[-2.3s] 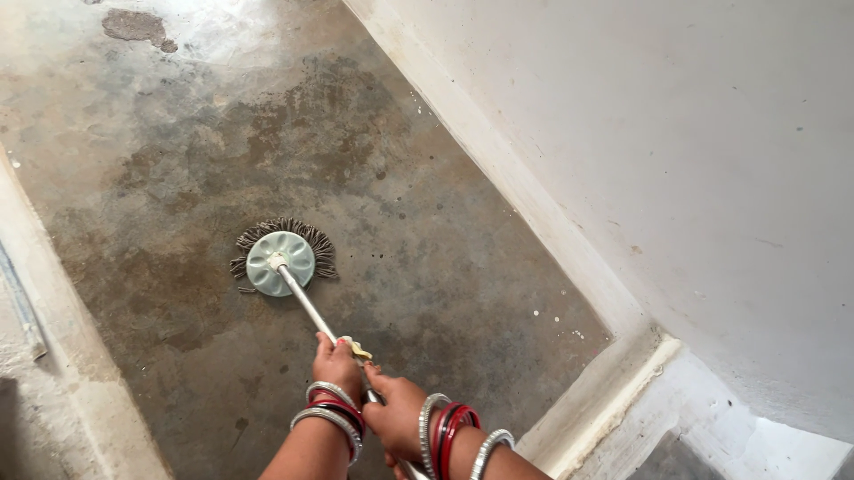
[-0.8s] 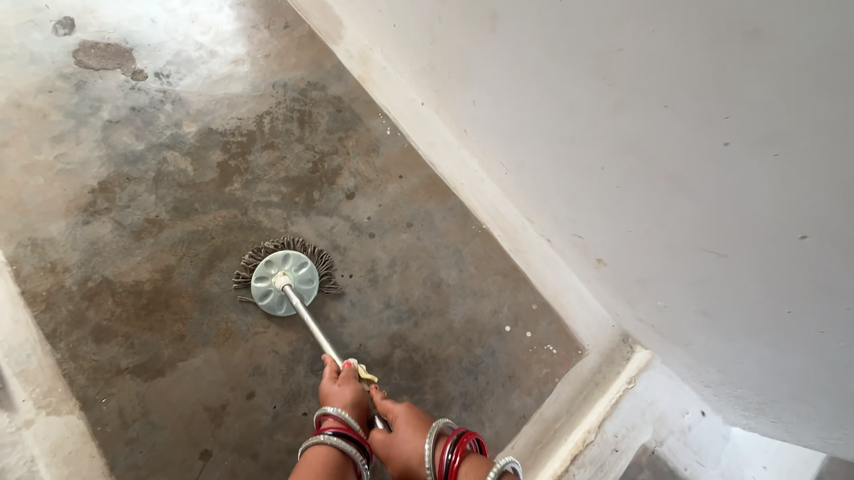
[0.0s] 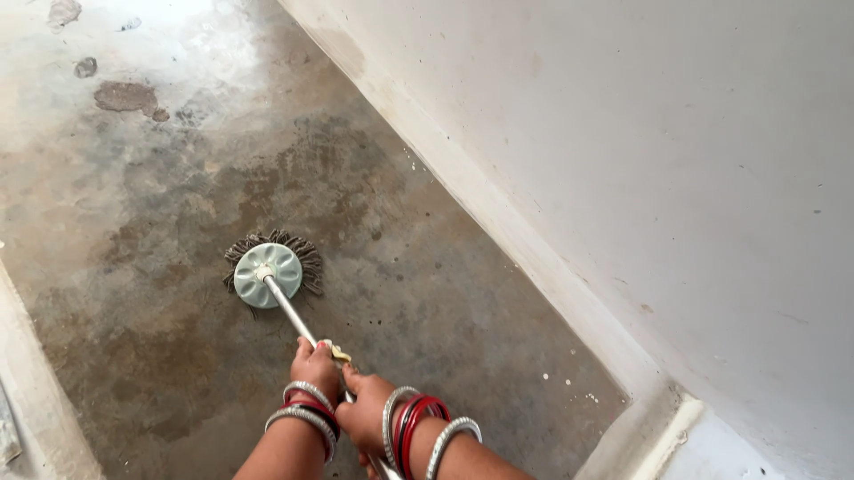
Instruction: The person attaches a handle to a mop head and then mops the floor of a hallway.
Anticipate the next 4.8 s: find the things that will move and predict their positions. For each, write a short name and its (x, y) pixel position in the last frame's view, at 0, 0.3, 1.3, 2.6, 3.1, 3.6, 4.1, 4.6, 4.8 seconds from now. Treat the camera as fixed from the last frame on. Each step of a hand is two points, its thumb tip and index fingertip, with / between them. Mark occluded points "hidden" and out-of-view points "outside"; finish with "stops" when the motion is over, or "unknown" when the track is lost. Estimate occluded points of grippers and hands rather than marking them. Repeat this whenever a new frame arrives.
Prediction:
spin mop with steel handle and round pale green head: (270, 280) (288, 285) (395, 294) (434, 279) (439, 249) (410, 220) (483, 252) (503, 241) (493, 213)
left hand: (323, 342)/(322, 333) (345, 350)/(330, 339) (454, 351)/(424, 341) (496, 352)/(467, 337) (485, 308)/(455, 298) (448, 274)/(424, 265) (540, 325)/(503, 309) (558, 314)/(519, 298) (535, 277)/(501, 266)
right hand: (344, 412)/(345, 365) (377, 422)/(375, 370) (526, 431)/(500, 377) (579, 438)/(546, 379) (558, 382)/(537, 335) (520, 335)/(500, 293) (634, 408)/(594, 354) (652, 395)/(613, 342) (627, 346)/(594, 304)

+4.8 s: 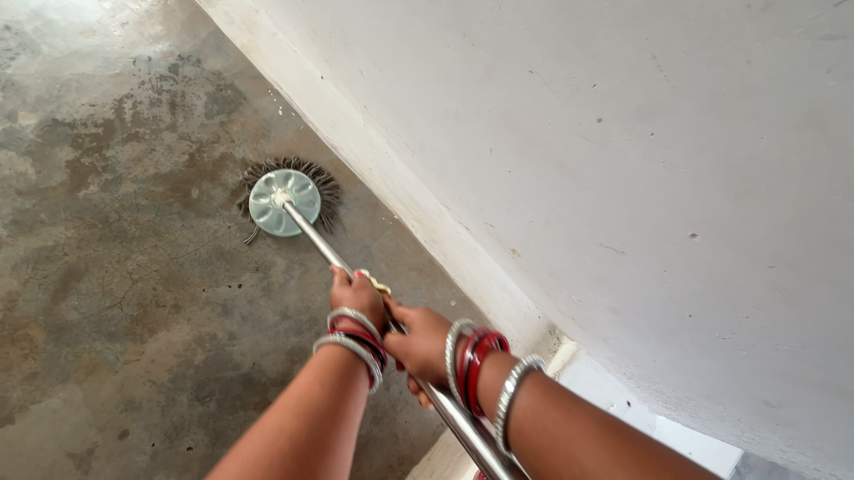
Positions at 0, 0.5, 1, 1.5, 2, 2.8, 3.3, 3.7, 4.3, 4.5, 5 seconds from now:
spin mop with steel handle and round pale green head: (290, 208) (280, 170) (308, 185) (316, 199) (332, 170) (327, 174) (347, 182) (352, 186) (362, 182) (363, 182) (350, 197)
left hand: (359, 273)/(333, 262) (342, 228)/(318, 220) (367, 250)/(341, 240) (360, 268)/(354, 262) (356, 233)/(340, 224) (352, 240)/(332, 227) (382, 259)/(358, 244) (385, 260)/(361, 245) (386, 251)/(369, 235) (386, 254)/(371, 238) (374, 271)/(371, 258)
right hand: (392, 343)/(385, 300) (372, 281)/(368, 252) (405, 311)/(392, 273) (413, 336)/(402, 298) (400, 295)/(400, 260) (395, 299)/(394, 263) (426, 323)/(419, 280) (425, 322)/(420, 281) (426, 308)/(424, 272) (425, 313)/(423, 276) (424, 339)/(416, 300)

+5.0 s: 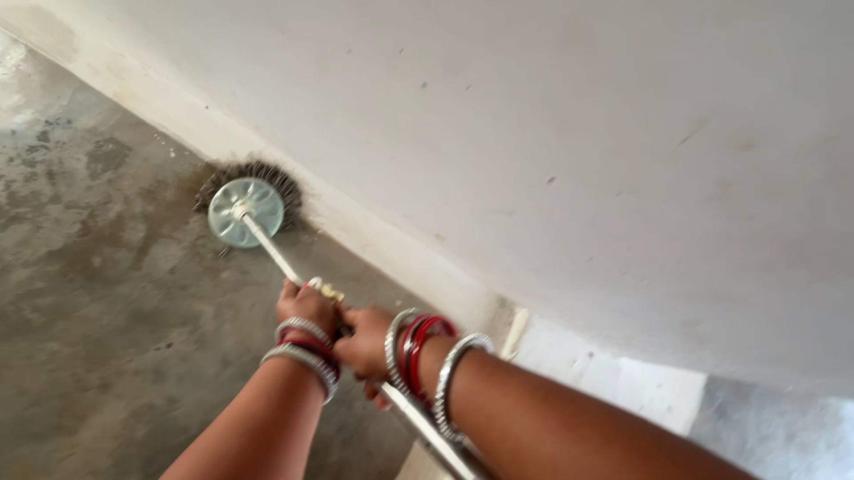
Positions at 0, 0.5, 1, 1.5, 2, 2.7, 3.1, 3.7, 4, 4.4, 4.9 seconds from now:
spin mop with steel handle and round pale green head: (247, 219) (272, 267) (276, 290) (247, 268) (250, 325) (230, 298) (234, 307) (259, 372) (239, 343) (215, 306) (232, 316)
left hand: (308, 283)/(305, 269) (335, 329)/(322, 316) (337, 337)/(341, 328) (313, 329)/(316, 320) (330, 377)/(326, 363) (303, 334)/(291, 325) (303, 341)/(306, 333) (364, 411)/(332, 397) (338, 384)/(310, 371) (289, 340)/(289, 332) (318, 350)/(307, 341)
right hand: (343, 349)/(337, 308) (398, 417)/(380, 356) (387, 420)/(372, 398) (351, 404)/(340, 381) (383, 477)/(377, 428) (358, 429)/(342, 399) (369, 441)/(352, 404) outside/(416, 464) (403, 477)/(380, 432) (349, 431)/(331, 390) (384, 439)/(364, 408)

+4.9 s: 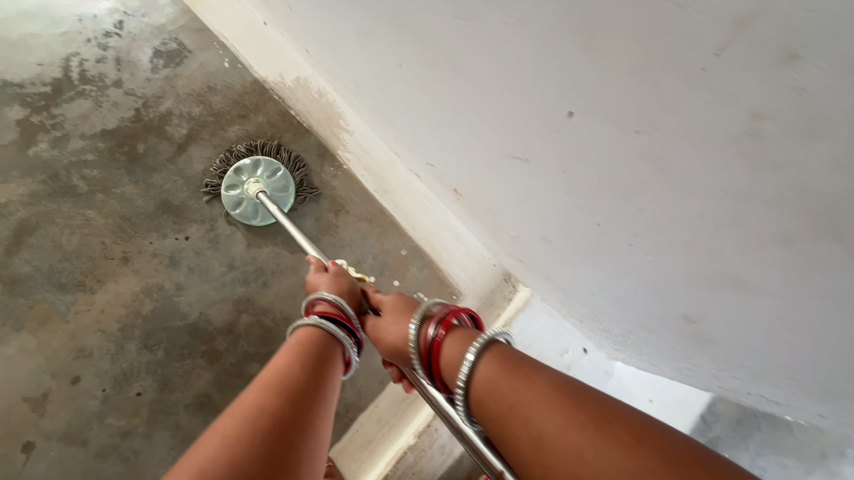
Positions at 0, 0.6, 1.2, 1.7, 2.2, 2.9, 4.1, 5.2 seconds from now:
spin mop with steel handle and round pale green head: (262, 196) (306, 223) (279, 169) (280, 212) (281, 287) (228, 286) (202, 332) (174, 345)
left hand: (326, 259)/(318, 254) (383, 294)/(360, 279) (329, 230)/(336, 229) (336, 275)/(331, 264) (355, 358)/(353, 343) (282, 338)/(299, 334) (268, 404)/(266, 385) (212, 435)/(228, 404)
right hand: (369, 318)/(357, 298) (437, 362)/(422, 324) (372, 287)/(356, 273) (386, 349)/(378, 309) (410, 462)/(396, 403) (305, 435)/(301, 416) outside/(285, 454) (211, 439)/(226, 415)

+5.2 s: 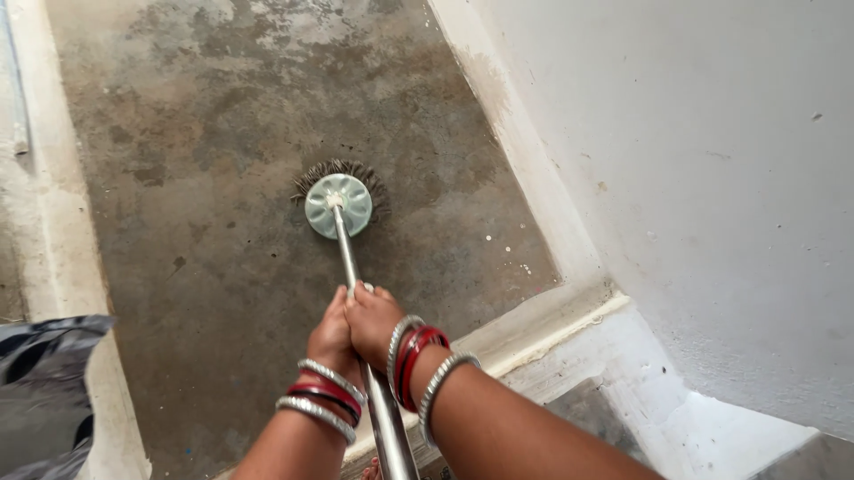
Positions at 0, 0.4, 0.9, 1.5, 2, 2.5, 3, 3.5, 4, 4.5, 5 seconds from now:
spin mop with steel handle and round pale green head: (338, 211) (330, 255) (319, 203) (314, 211) (345, 287) (326, 275) (278, 222) (286, 265) (285, 314) (246, 245) (232, 224)
left hand: (354, 294)/(357, 280) (357, 360)/(345, 343) (347, 297)/(334, 280) (344, 307)/(327, 293) (385, 370)/(374, 354) (358, 342)/(360, 344) (312, 288)/(317, 291) (326, 338)/(319, 332) (339, 396)/(336, 387) (293, 323)/(285, 319) (279, 298)/(270, 296)
right hand: (351, 298)/(353, 289) (356, 360)/(352, 349) (344, 296)/(342, 283) (342, 307)/(336, 295) (387, 398)/(387, 362) (353, 431)/(363, 368) (290, 361)/(305, 323) (314, 438)/(318, 397) outside/(343, 463) (281, 408)/(280, 385) (256, 368)/(262, 339)

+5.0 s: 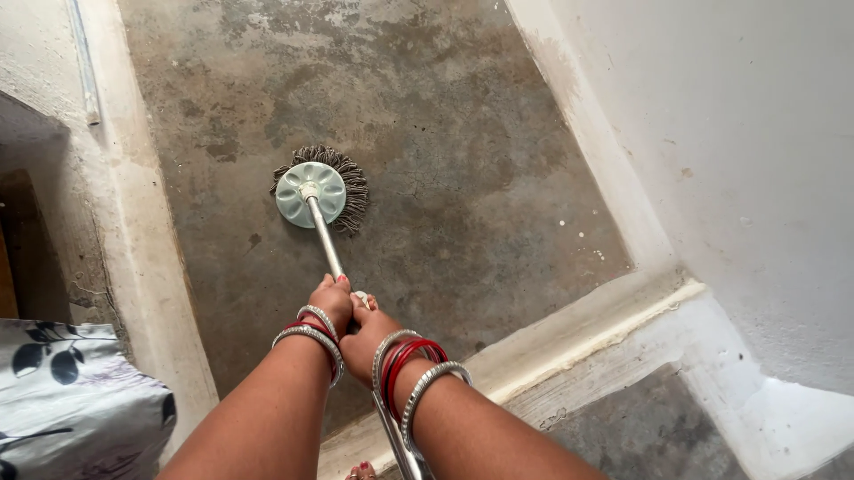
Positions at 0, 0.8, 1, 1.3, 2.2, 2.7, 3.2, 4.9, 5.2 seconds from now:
spin mop with steel handle and round pale green head: (312, 200) (338, 299) (330, 282) (306, 233) (295, 252) (303, 309) (262, 253) (254, 352) (196, 289)
left hand: (346, 279)/(333, 276) (387, 391)/(375, 379) (378, 377)/(362, 366) (353, 318)/(343, 311) (345, 328)/(353, 322) (361, 412)/(350, 395) (316, 337)/(322, 326) (325, 477)/(316, 453) (268, 383)/(275, 377)
right hand: (350, 344)/(347, 316) outside/(405, 459) (405, 463)/(395, 434) (371, 390)/(363, 364) (365, 412)/(355, 358) outside/(384, 455) (339, 418)/(330, 369) unknown

